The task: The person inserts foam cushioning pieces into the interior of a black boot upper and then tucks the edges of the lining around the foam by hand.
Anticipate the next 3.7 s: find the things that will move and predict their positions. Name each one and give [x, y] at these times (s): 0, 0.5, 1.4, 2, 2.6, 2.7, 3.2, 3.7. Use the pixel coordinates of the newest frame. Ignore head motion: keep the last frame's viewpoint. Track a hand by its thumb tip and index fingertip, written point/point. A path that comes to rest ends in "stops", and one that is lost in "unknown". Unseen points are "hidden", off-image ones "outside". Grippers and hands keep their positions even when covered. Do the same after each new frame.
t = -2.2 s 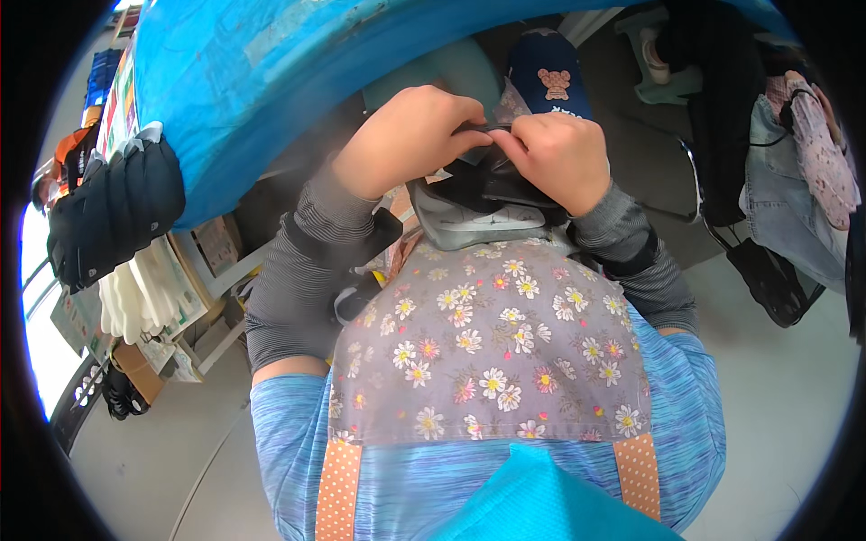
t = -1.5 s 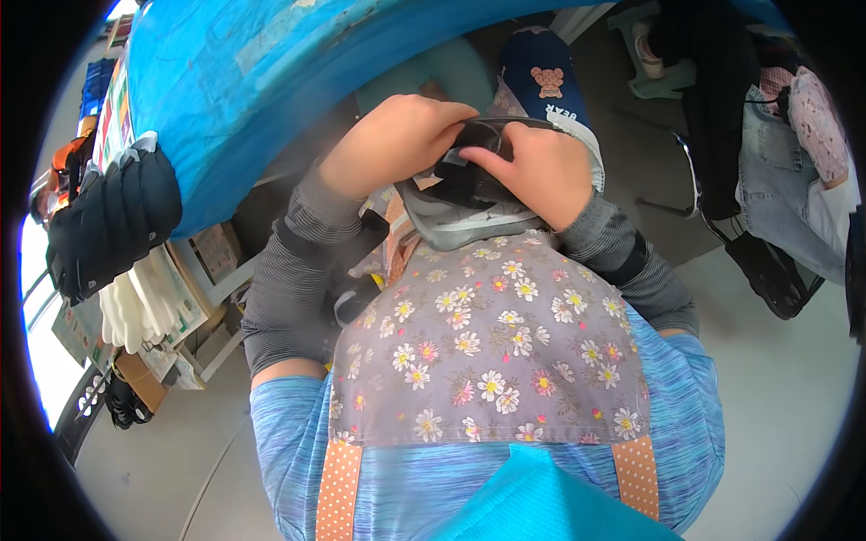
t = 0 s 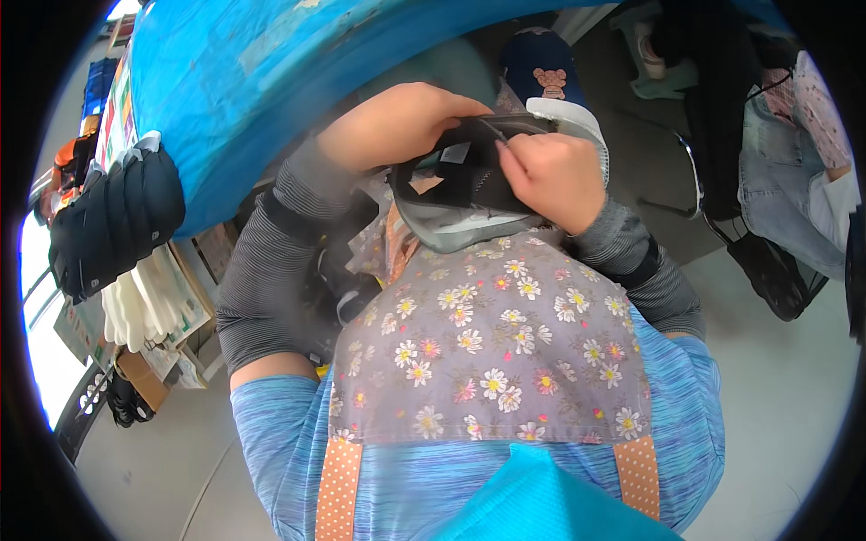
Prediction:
black boot upper with white edging: [484, 179] [478, 180] [485, 170] [477, 164] [468, 167] [467, 166] [474, 167] [473, 171]
left hand: [453, 124]/[482, 112] [478, 134]/[469, 118] [455, 127]/[459, 110] [443, 122]/[447, 105] [429, 119]/[441, 100] [432, 121]/[443, 103] [454, 122]/[453, 100] [476, 120]/[448, 105]
right hand: [501, 152]/[520, 160] [511, 135]/[532, 140] [527, 131]/[549, 142] [514, 124]/[534, 118] [494, 128]/[505, 130] [503, 118]/[512, 119] [501, 119]/[521, 115] [501, 119]/[519, 115]

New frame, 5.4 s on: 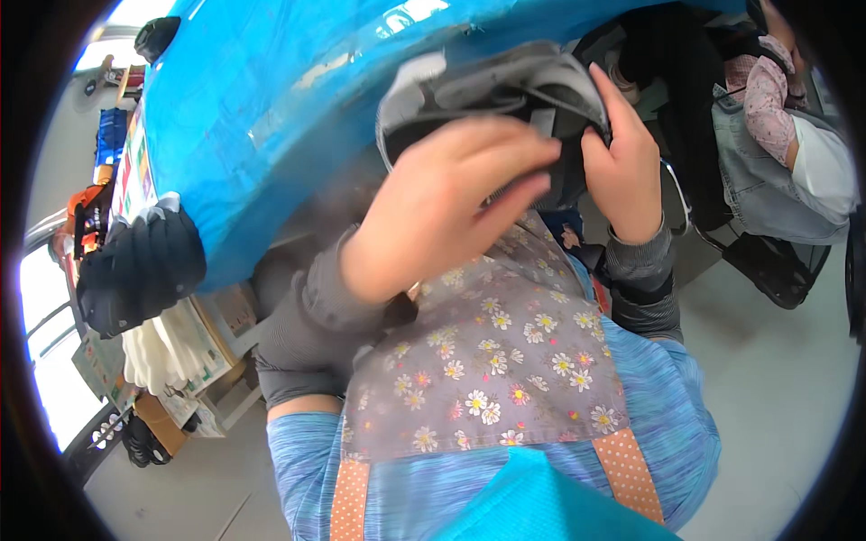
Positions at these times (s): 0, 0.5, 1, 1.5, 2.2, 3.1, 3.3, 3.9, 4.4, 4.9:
black boot upper with white edging: [501, 115] [486, 195] [501, 198] [504, 210] [504, 211] [499, 210] [497, 205] stops
left hand: [519, 177]/[526, 156] [532, 208]/[532, 205] [518, 195]/[515, 186] [525, 189]/[525, 184] [531, 178]/[518, 176] [531, 174]/[509, 173] [530, 176]/[509, 174] [498, 194]/[499, 189] [521, 189]/[505, 185] [518, 184]/[502, 181]
right hand: [594, 123]/[597, 66] [573, 188]/[565, 152] [576, 195]/[571, 170] [567, 190]/[555, 173] [559, 190]/[545, 163] [540, 176]/[531, 157] [532, 170]/[530, 158] [545, 160]/[535, 148] [547, 166]/[536, 152] [548, 178]/[536, 162]

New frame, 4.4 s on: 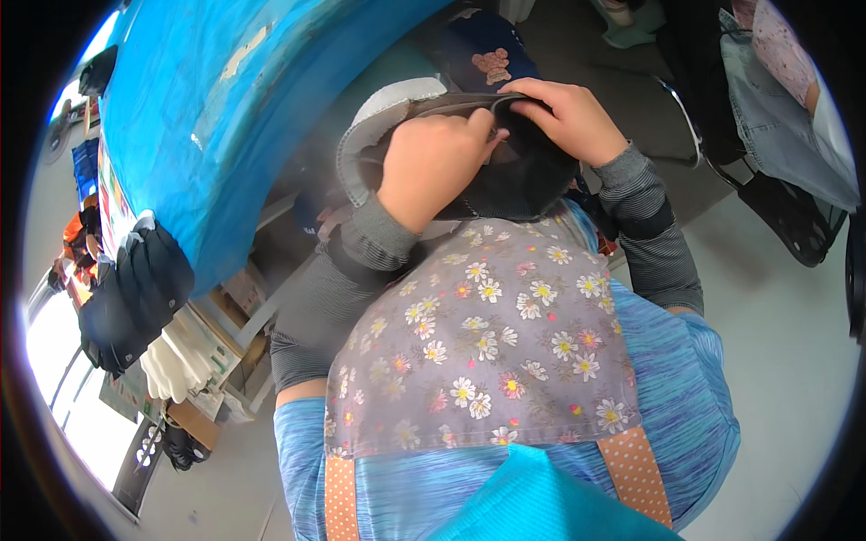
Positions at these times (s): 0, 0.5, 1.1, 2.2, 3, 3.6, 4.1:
left hand: [493, 134]/[473, 133] [488, 130]/[468, 129] [489, 159]/[473, 157] [478, 100]/[454, 96] [390, 115]/[364, 119] [396, 122]/[372, 128] [380, 139]/[356, 141]
right hand: [524, 103]/[509, 87] [528, 116]/[511, 99] [522, 113]/[511, 97] [522, 110]/[504, 94] [477, 96]/[483, 86] [436, 98]/[462, 93] [461, 115]/[470, 84]

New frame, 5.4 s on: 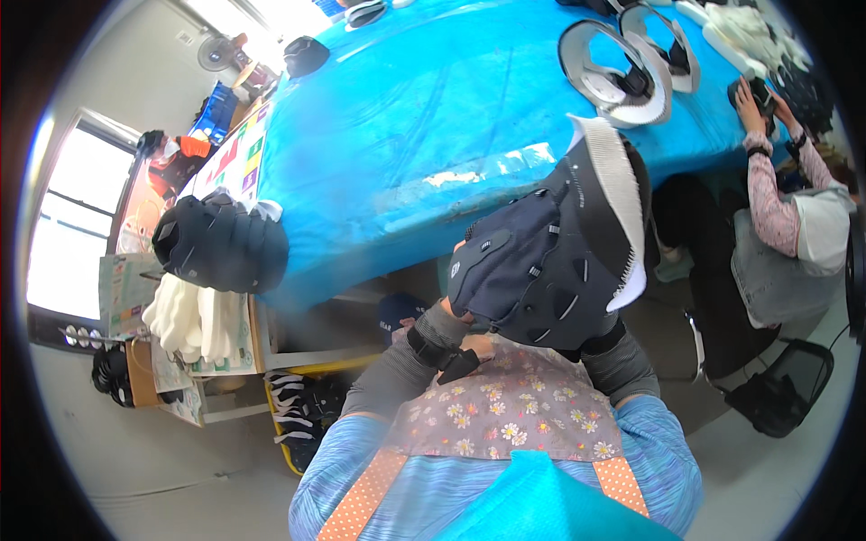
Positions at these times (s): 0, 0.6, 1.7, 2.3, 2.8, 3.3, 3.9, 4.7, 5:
black boot upper with white edging: [555, 250] [426, 298] [437, 352] [461, 347] [503, 303] [559, 279] [599, 295] [574, 296] [556, 311]
left hand: [515, 261]/[524, 229] [421, 216]/[443, 207] [470, 232]/[468, 228] [439, 219]/[439, 207] [489, 266]/[480, 229] [511, 246]/[511, 228] [538, 293]/[524, 285] [521, 282]/[504, 269] [522, 296]/[510, 282]
right hand: [544, 227]/[556, 203] [474, 264]/[501, 237] [484, 278]/[503, 232] [473, 265]/[497, 207] [487, 244]/[484, 225] [527, 223]/[534, 182] [574, 219]/[565, 212] [525, 241]/[530, 239] [518, 253]/[534, 248]

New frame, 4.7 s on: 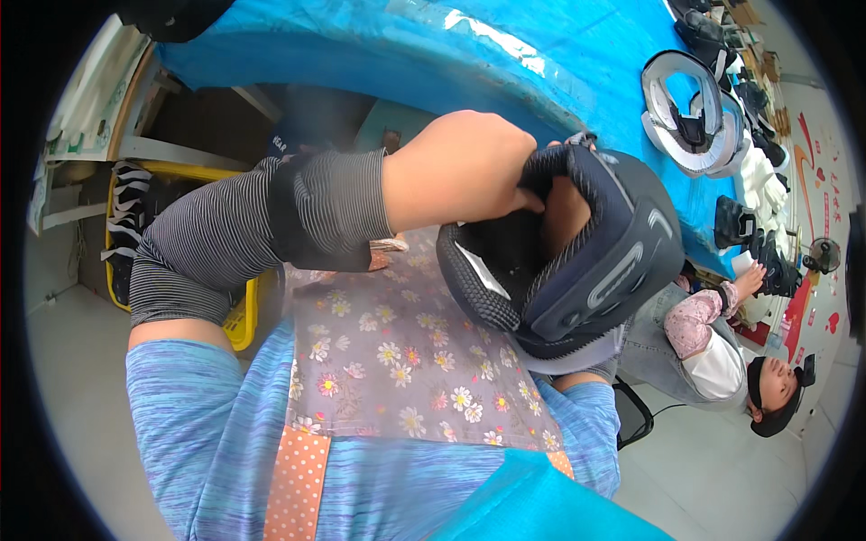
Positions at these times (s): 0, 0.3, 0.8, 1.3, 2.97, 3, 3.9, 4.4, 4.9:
black boot upper with white edging: [575, 254] [557, 259] [549, 278] [554, 282] [595, 256] [596, 258] [564, 266] [576, 307] [543, 292]
left hand: [525, 199]/[511, 171] [527, 217]/[519, 192] [526, 261]/[489, 220] [516, 237]/[477, 217] [532, 205]/[514, 192] [539, 210]/[523, 203] [489, 259]/[461, 230] [530, 255]/[498, 229] [482, 254]/[456, 228]
right hand: [571, 169]/[568, 168] [566, 177]/[569, 181] [553, 197]/[539, 180] [551, 196]/[541, 172] [530, 191]/[530, 148] [527, 192]/[522, 148] [548, 194]/[529, 172] [605, 225]/[586, 199] [486, 246]/[540, 142]

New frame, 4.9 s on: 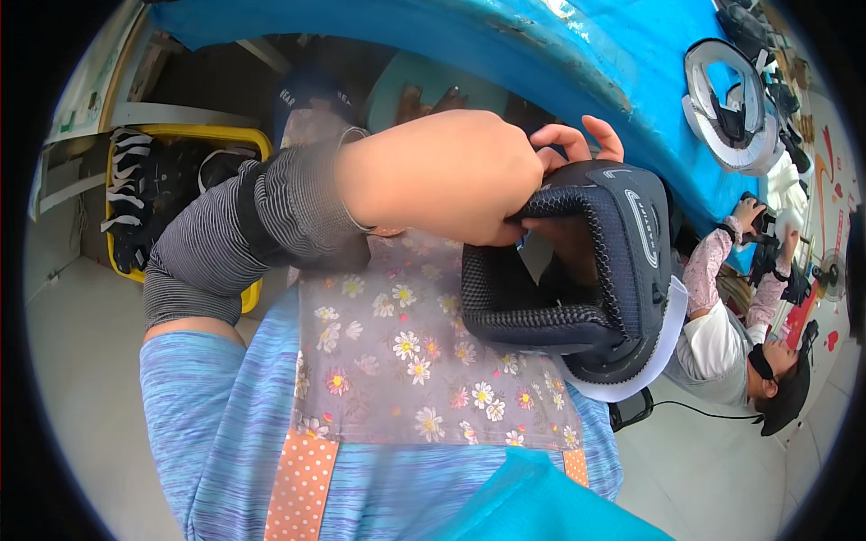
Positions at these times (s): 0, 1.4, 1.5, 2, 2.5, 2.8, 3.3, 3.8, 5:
black boot upper with white edging: [585, 277] [633, 257] [638, 260] [612, 230] [605, 255] [615, 252] [614, 260] stops
left hand: [521, 230]/[493, 198] [613, 220]/[579, 206] [613, 195]/[578, 203] [561, 133]/[529, 99] [555, 204]/[550, 174] [574, 209]/[537, 178] [560, 202]/[555, 172] [574, 243]/[528, 214] [566, 207]/[498, 242]
right hand: [528, 222]/[589, 112] [578, 178]/[566, 156] [572, 177]/[562, 153] [586, 136]/[624, 99] [644, 152]/[628, 138] [625, 127]/[616, 145] [594, 145]/[591, 134] [591, 154]/[576, 141] [626, 152]/[631, 130]

